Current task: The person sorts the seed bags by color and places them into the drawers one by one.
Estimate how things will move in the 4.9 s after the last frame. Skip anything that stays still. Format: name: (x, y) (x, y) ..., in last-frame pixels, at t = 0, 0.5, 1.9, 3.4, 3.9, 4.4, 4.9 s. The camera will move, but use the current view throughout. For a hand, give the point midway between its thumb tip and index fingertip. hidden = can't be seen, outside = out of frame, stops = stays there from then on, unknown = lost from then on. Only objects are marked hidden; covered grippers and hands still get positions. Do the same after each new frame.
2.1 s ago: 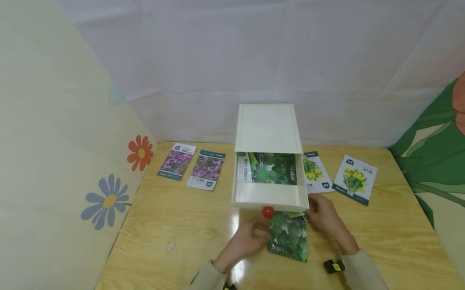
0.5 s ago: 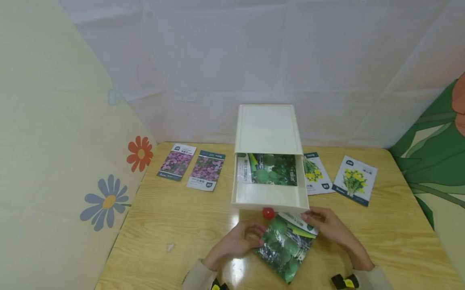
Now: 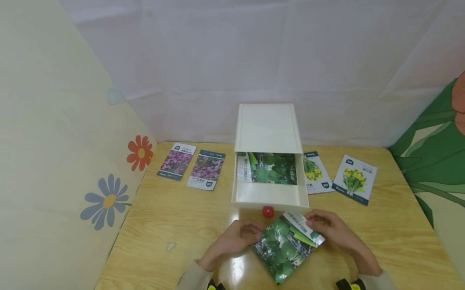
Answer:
green vegetable seed packet: (288, 245) (286, 244) (276, 247) (275, 247) (273, 241) (273, 225) (273, 217)
left hand: (265, 237) (256, 238) (245, 241) (241, 240) (239, 233) (238, 220) (238, 213)
right hand: (309, 223) (311, 229) (312, 248) (316, 248) (316, 242) (315, 242) (317, 236)

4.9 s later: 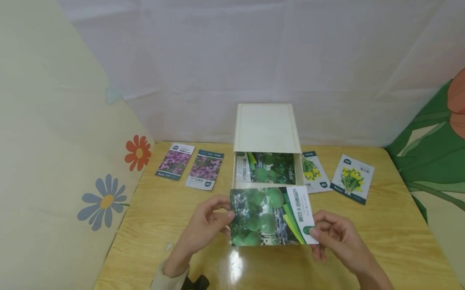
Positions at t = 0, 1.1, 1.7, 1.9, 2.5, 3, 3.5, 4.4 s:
green vegetable seed packet: (272, 216) (273, 187) (272, 177) (271, 176) (271, 175) (271, 176) (270, 178) (269, 182)
left hand: (237, 212) (237, 205) (237, 195) (237, 193) stops
right hand: (315, 234) (311, 206) (311, 203) (311, 202) (308, 199) (308, 197) (308, 197) (312, 201)

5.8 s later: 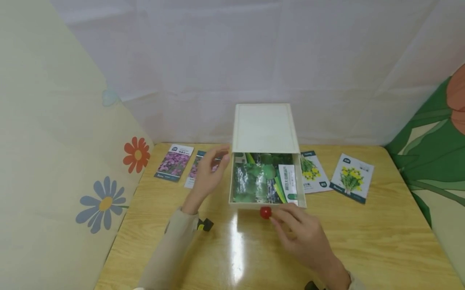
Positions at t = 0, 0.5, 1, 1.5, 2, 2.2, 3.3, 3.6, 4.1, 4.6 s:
white top drawer with red knob: (267, 193) (267, 193) (267, 193) (267, 192) (267, 189) (267, 190) (266, 181) (266, 179) (265, 176) (266, 172)
left hand: (231, 152) (239, 145) (238, 147) stops
right hand: (274, 220) (264, 223) (263, 217) (264, 214) (264, 212) (264, 211) (262, 198) (262, 195) (262, 190) (262, 184)

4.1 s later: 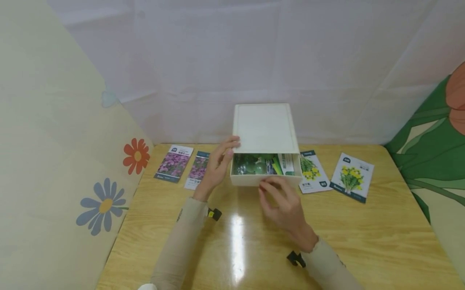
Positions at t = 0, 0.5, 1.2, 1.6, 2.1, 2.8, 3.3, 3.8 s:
white top drawer with red knob: (266, 174) (266, 170) (265, 163) stops
right hand: (262, 189) (263, 183) (262, 173) (262, 170) (262, 167) (262, 164) (262, 164) (266, 165)

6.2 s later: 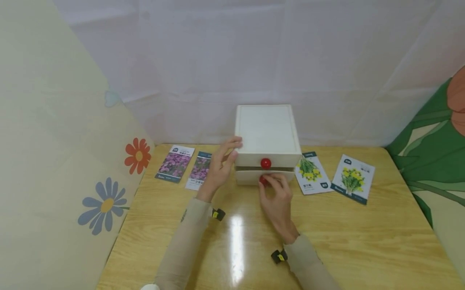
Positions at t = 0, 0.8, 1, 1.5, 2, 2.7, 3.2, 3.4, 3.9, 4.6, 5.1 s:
white lower drawer with red knob: (264, 175) (265, 178) (265, 180) (265, 183) (266, 186) (266, 190) (266, 192) (266, 193) stops
left hand: (241, 149) (240, 149) (240, 149) (241, 148) (241, 149) (240, 149) (240, 149) (240, 149) (240, 149) (236, 150) (211, 177)
right hand: (264, 181) (264, 189) (264, 192) (264, 200) (265, 207) (265, 215) (266, 221) (266, 223) (266, 228) (266, 232) (250, 252)

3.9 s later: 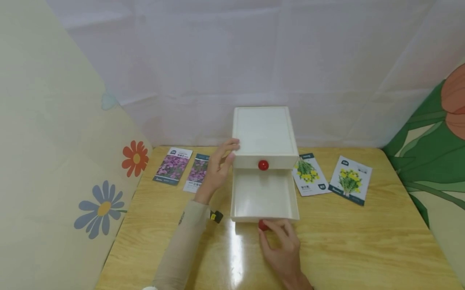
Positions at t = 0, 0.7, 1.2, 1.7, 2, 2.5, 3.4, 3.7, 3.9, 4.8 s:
purple flower seed packet: (199, 171) (199, 171) (205, 171) (204, 173) (204, 175) (204, 179) (203, 188) (204, 193) (202, 196) (197, 202)
left hand: (237, 151) (233, 152) (209, 179) (208, 184) (207, 187) (205, 192) (201, 204) (198, 209) (195, 213) (175, 214)
right hand: (264, 230) (264, 233) (248, 254) (229, 268) (220, 262) (214, 246) (205, 224) (205, 216) (204, 212) (208, 202)

